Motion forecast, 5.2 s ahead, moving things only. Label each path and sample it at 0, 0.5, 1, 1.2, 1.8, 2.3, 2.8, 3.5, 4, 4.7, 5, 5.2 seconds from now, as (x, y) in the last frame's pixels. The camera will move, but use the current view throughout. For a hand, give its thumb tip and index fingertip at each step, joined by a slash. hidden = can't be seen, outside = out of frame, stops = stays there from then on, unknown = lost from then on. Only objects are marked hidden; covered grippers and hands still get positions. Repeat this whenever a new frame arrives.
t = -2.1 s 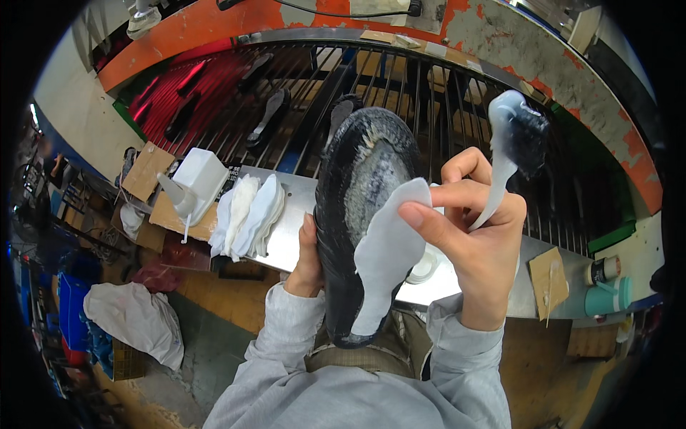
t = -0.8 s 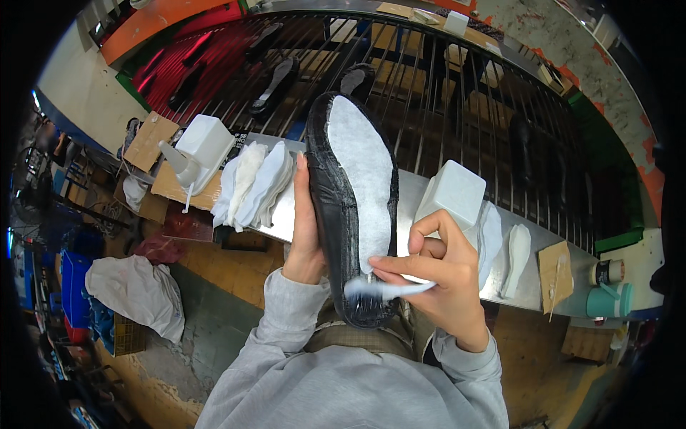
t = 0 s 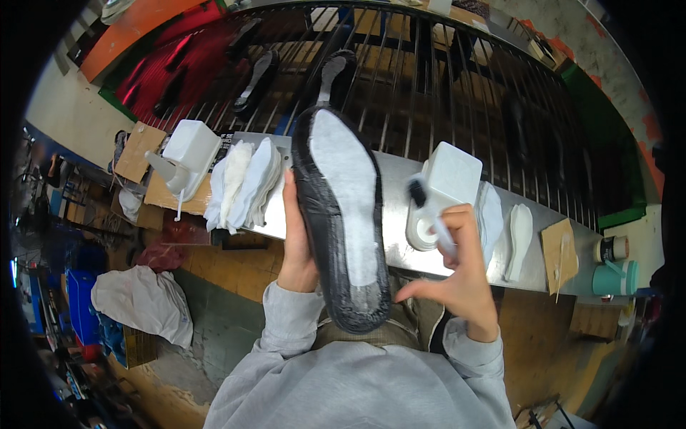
black leather shoe on a last: (341, 218) (319, 227) (286, 222) (331, 223) (390, 236) (387, 233) (365, 219) (337, 212) (361, 151) (407, 105) (407, 94) (416, 59)
white fabric sole pad: (352, 193) (322, 200) (271, 202) (339, 203) (415, 239) (407, 229) (380, 209) (346, 186) (370, 120) (412, 91) (412, 86) (420, 49)
white glue brush with black bristles: (434, 218) (449, 239) (450, 248) (476, 237) (456, 211) (494, 156) (483, 212) (401, 292) (537, 246) (519, 242) (526, 230) (532, 231)
left hand: (285, 172)/(339, 165) (271, 188)/(333, 176) (261, 202)/(311, 186) (258, 200)/(296, 178) (311, 227)/(365, 211) (282, 215)/(348, 192) (279, 198)/(335, 173) (279, 170)/(335, 157) (362, 147)/(383, 145) (384, 121)/(402, 132) (382, 97)/(395, 134) (412, 58)/(411, 71)
right hand: (398, 283)/(431, 232) (457, 247)/(461, 236) (459, 255)/(465, 249) (478, 243)/(478, 234) (467, 223)/(486, 187) (490, 193)/(514, 160) (482, 223)/(505, 193) (413, 291)/(415, 267) (528, 249)/(523, 249) (513, 246)/(513, 245) (523, 234)/(516, 242) (531, 233)/(520, 243)

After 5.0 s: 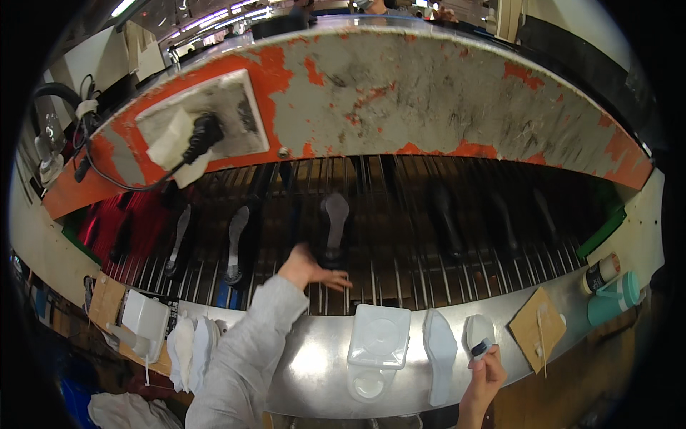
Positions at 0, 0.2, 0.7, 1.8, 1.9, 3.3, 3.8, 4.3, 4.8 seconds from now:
black leather shoe on a last: (333, 227) (334, 183) (320, 163) stops
white fabric sole pad: (336, 218) (336, 171) (321, 151) stops
white glue brush with black bristles: (480, 353) (488, 350) (493, 352) (485, 383) (473, 379) (321, 421) (337, 390) (389, 395) (392, 382)
black leather shoe on a teal last: (446, 220) (446, 220) (443, 211) outside outside outside outside outside outside
left hand: (307, 240)/(331, 272) (326, 189)/(334, 197) (464, 225)/(430, 200) (232, 399)/(313, 370) (223, 405)/(301, 374) outside/(282, 397) outside/(298, 405) (187, 400)/(252, 387) outside/(208, 413)
right hand: (474, 363)/(471, 366) (485, 358)/(477, 364) (488, 360)/(481, 361) (478, 395)/(475, 390) (470, 393)/(469, 387) (344, 427)/(349, 410) (355, 400)/(355, 391) (403, 404)/(405, 396) (402, 388)/(407, 383)

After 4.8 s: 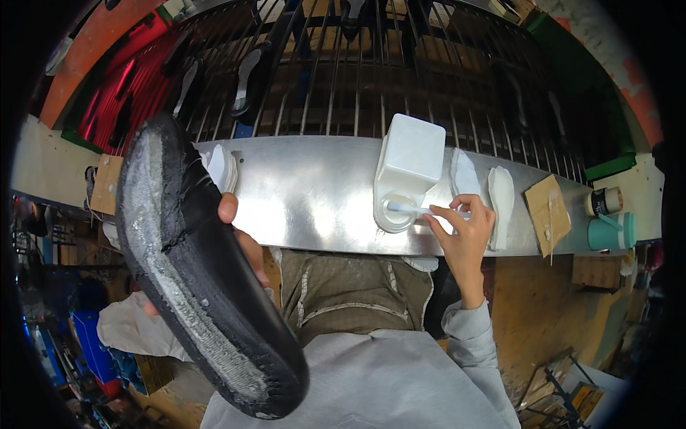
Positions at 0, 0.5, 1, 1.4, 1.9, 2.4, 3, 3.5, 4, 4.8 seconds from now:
white glue brush with black bristles: (421, 210) (436, 214) (392, 257) (414, 213) (443, 146) (450, 242) (444, 279) (439, 287) (433, 312) (404, 247)
black leather shoe on a teal last: (204, 268) (267, 225) (311, 211) (342, 220) (365, 236) (353, 233) (344, 230) (330, 229) (285, 242) (280, 230)
left hand: (153, 320)/(231, 199) (224, 277)/(249, 189) (335, 339)/(328, 202) (358, 357)/(341, 206) (369, 359)/(360, 226) (358, 376)/(329, 195) (360, 371)/(307, 169) (355, 363)/(310, 167) (278, 366)/(283, 177) (300, 311)/(269, 177)
right hand: (431, 220)/(437, 213) (440, 222)/(442, 213) (387, 276)/(413, 220) (403, 238)/(440, 179) (442, 186)/(481, 139) (426, 258)/(458, 185) (436, 293)/(450, 229) (437, 302)/(445, 246) (422, 313)/(428, 269) (394, 264)/(414, 209)

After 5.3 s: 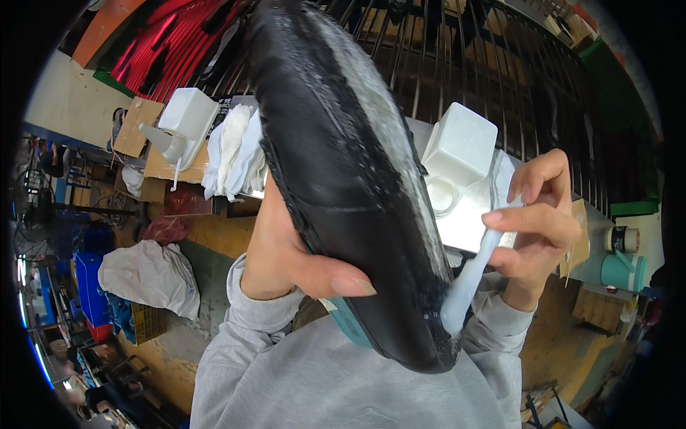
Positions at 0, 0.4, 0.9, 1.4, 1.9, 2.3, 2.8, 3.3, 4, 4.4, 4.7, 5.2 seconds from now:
white glue brush with black bristles: (479, 263) (490, 287) (475, 269) (444, 259) (443, 263) (436, 260) (426, 257) (421, 258) (459, 199) (461, 212) (482, 200) (507, 202)
black leather shoe on a teal last: (352, 191) (335, 196) (350, 215) (367, 255) (373, 269) (375, 278) (368, 291) (363, 292) (257, 183) (176, 140) (315, 150) (391, 167)
left hand: (365, 284)/(352, 146) (295, 219)/(320, 141) (290, 185)/(345, 154) (315, 186)/(386, 198) (329, 199)/(398, 214) (337, 207)/(408, 227) (377, 213)/(430, 231) (361, 238)/(427, 233) (175, 296)/(183, 110) (180, 225)/(167, 67) (311, 145)/(253, 119) (402, 181)/(418, 283)
right hand: (462, 273)/(487, 214) (467, 303)/(488, 253) (458, 287)/(477, 231) (426, 274)/(439, 217) (430, 278)/(433, 216) (426, 270)/(429, 215) (424, 262)/(423, 216) (424, 277)/(417, 213) (470, 208)/(479, 200) (471, 219)/(477, 216) (490, 212)/(496, 202) (482, 227)/(536, 170)

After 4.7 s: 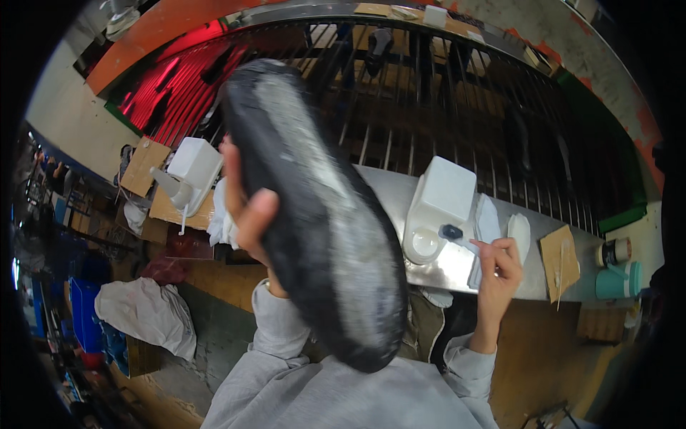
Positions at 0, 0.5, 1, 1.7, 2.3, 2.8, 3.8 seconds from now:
white glue brush with black bristles: (463, 242) (471, 245) (511, 209) (493, 274) (543, 218) (494, 283) (502, 274)
black leather shoe on a teal last: (316, 214) (376, 226) (394, 242) (395, 243) (417, 242) (405, 242) (408, 242)
left hand: (312, 210)/(268, 189) (387, 235)/(398, 314) (406, 259)/(410, 344) (399, 264)/(394, 347) (398, 242)/(419, 340) (402, 312)/(424, 330) (407, 285)/(424, 324)
right hand: (470, 253)/(476, 243) (451, 268)/(494, 216) (486, 231)/(535, 189) (475, 280)/(514, 217) (512, 234)/(551, 176) (481, 291)/(515, 232) (499, 276)/(525, 216)

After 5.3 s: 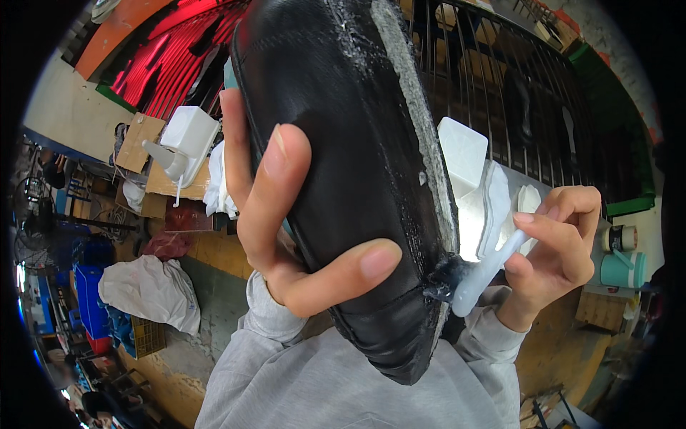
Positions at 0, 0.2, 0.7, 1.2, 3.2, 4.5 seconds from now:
white glue brush with black bristles: (493, 263) (480, 273) (481, 278) (481, 301) (477, 284) (473, 250)
black leather shoe on a teal last: hidden hidden hidden hidden (346, 188) (309, 197)
right hand: (469, 268)/(516, 216) (463, 278)/(499, 221) (463, 284)/(497, 226) (462, 305)/(497, 253) (463, 289)/(483, 244) (468, 243)/(472, 230)

